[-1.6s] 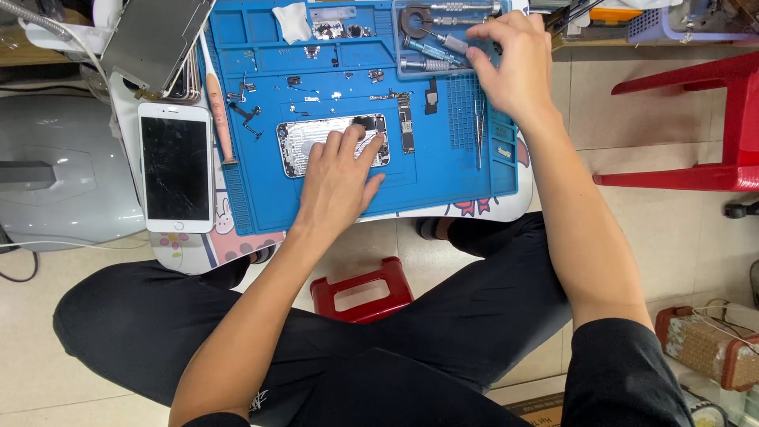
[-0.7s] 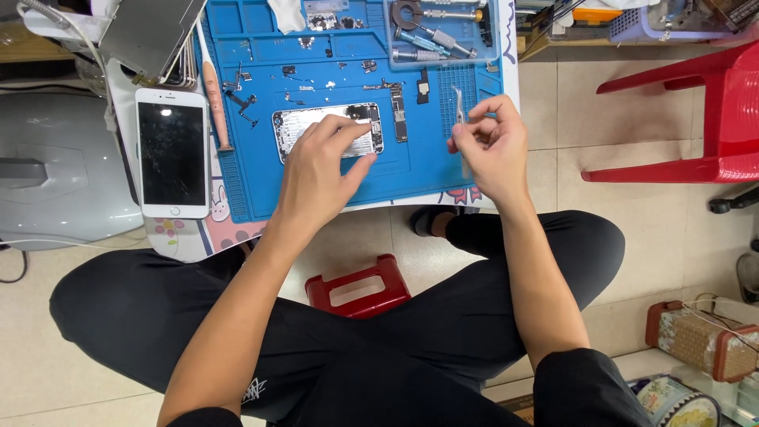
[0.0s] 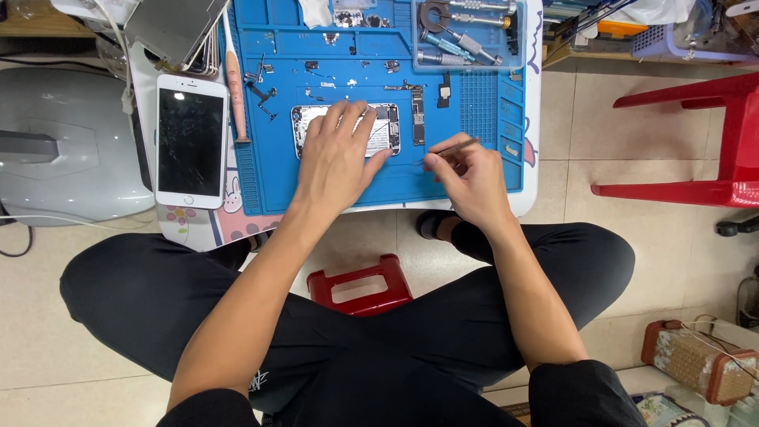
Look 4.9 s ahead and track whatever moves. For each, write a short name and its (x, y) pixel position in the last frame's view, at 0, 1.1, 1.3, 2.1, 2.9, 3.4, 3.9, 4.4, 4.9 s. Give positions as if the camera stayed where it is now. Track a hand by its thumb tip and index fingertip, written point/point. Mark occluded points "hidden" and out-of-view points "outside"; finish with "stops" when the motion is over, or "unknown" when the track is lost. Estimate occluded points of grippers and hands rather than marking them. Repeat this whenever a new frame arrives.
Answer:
curved metal tweezers: (453, 149) (404, 177) (402, 179) (447, 144) (449, 142) (465, 150) (454, 169) (469, 143) (465, 135)
left hand: (384, 151)/(373, 117) (367, 153)/(372, 119) (368, 152)/(374, 119) (382, 143)/(389, 132) (394, 146)/(391, 153) (395, 135)/(397, 136) (398, 137)/(397, 140) (371, 135)/(376, 130) (379, 150)/(379, 142)
right hand: (426, 155)/(425, 154) (384, 180)/(381, 177) (383, 179)/(379, 178) (421, 144)/(418, 144) (423, 140)/(422, 144) (432, 143)/(439, 139) (426, 151)/(422, 155) (446, 130)/(451, 131) (425, 119)/(425, 118)

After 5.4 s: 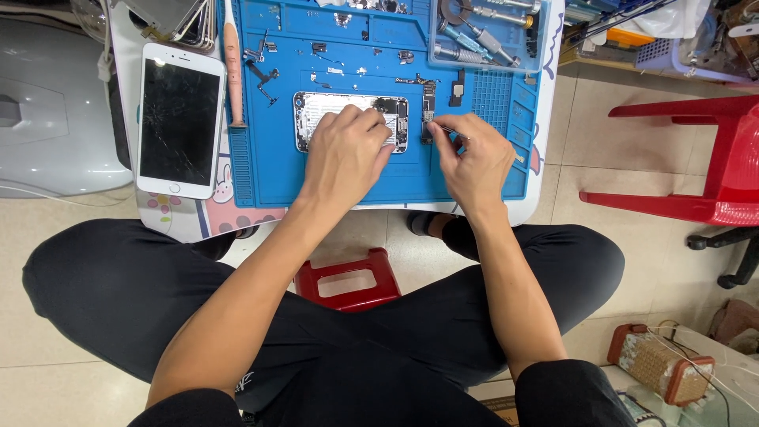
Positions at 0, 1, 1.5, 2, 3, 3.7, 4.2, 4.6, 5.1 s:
curved metal tweezers: (463, 136) (465, 138) (498, 133) (469, 170) (461, 164) (447, 141) stops
left hand: (387, 145)/(387, 138) (407, 141)/(411, 141) (405, 135)/(411, 136) (404, 136)/(413, 132) (406, 142)/(414, 118) (402, 147)/(395, 130) (400, 148)/(395, 129) (398, 150)/(397, 130) (395, 149)/(402, 129)
right hand: (434, 121)/(433, 121) (440, 133)/(437, 137) (473, 122)/(470, 122) (437, 152)/(436, 160) (434, 149)/(433, 156) (426, 132)/(426, 137) stops

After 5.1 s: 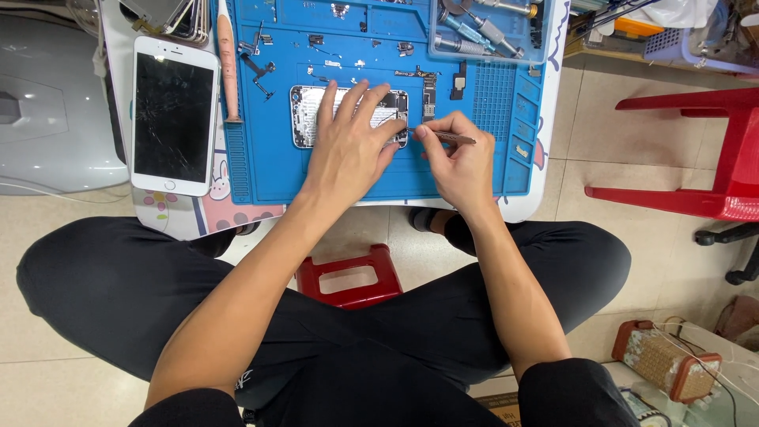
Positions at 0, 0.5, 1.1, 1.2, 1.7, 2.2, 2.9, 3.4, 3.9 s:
curved metal tweezers: (444, 136) (450, 135) (447, 144) (458, 149) (539, 114) (518, 115) (501, 122) stops
silver precision screwdriver with grey grip: (492, 32) (492, 32) (492, 32) (492, 32) (492, 32) (492, 32) (492, 32) (494, 31) (556, 9)
right hand: (422, 127)/(422, 131) (424, 127)/(422, 131) (421, 134)/(426, 140) (428, 138)/(433, 141) (513, 109)/(507, 97) (515, 115)/(519, 92) (522, 105)/(527, 102) (505, 40)/(507, 32) (548, 8)/(551, 8)

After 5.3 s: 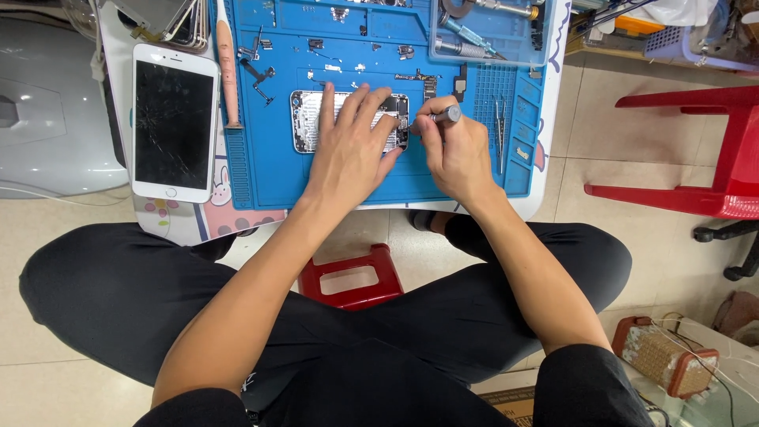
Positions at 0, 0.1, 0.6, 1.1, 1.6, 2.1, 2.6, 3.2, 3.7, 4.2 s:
silver precision screwdriver with grey grip: (436, 117) (436, 117) (433, 117) (434, 120) (412, 120) (412, 122) (415, 123) hidden hidden (508, 49)
left hand: (396, 150)/(392, 126) (397, 151)/(392, 128) (396, 149)/(391, 135) (396, 150)/(389, 133) (398, 149)/(391, 134) (399, 147)/(392, 131) (401, 146)/(395, 128) (400, 146)/(395, 121) (399, 147)/(397, 123) (400, 147)/(407, 133)
right hand: (423, 116)/(421, 119) (422, 117)/(420, 120) (417, 116)/(417, 119) (410, 113)/(424, 100) (418, 106)/(410, 102) (419, 104)/(415, 94) (421, 108)/(416, 97) (416, 112)/(410, 93) (417, 108)/(405, 94) (524, 40)/(516, 38)

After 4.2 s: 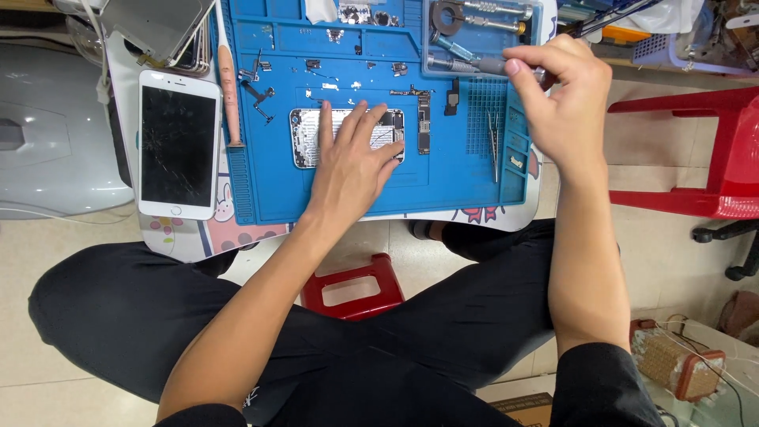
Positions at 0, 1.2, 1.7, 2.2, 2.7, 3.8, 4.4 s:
curved metal tweezers: (495, 147) (495, 147) (495, 147) (504, 145) (514, 163) (507, 149) (489, 154)
silver precision screwdriver with grey grip: (496, 66) (484, 44) stops
left hand: (397, 161)/(403, 147) (391, 166)/(396, 124) (399, 165)/(397, 119) (394, 167)/(397, 124) (391, 179)/(395, 136) stops
right hand: (511, 58)/(504, 55) (497, 54)/(495, 37) (518, 60)/(519, 36) (492, 151)/(494, 146) (513, 149)/(508, 138) (476, 144)/(475, 146) (464, 149)/(463, 151)

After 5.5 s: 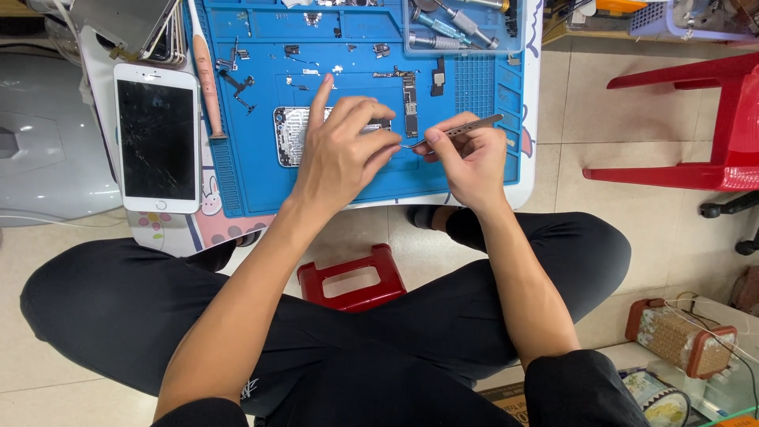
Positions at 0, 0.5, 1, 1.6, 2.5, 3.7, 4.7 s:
curved metal tweezers: (457, 132) (481, 119) (460, 159) (454, 163) (452, 148) (428, 113) (428, 112)
left hand: (399, 145)/(397, 142) (395, 135)/(391, 139) (396, 131)/(397, 132) (396, 130)/(395, 134) (388, 135)/(389, 110) (393, 158)/(384, 121) (390, 158)/(383, 120)
right hand: (427, 130)/(426, 139) (457, 114)/(451, 115) (420, 143)/(425, 147) (419, 147)/(420, 154) (416, 136)/(420, 139) (406, 112)/(405, 108) (408, 111)/(406, 107)

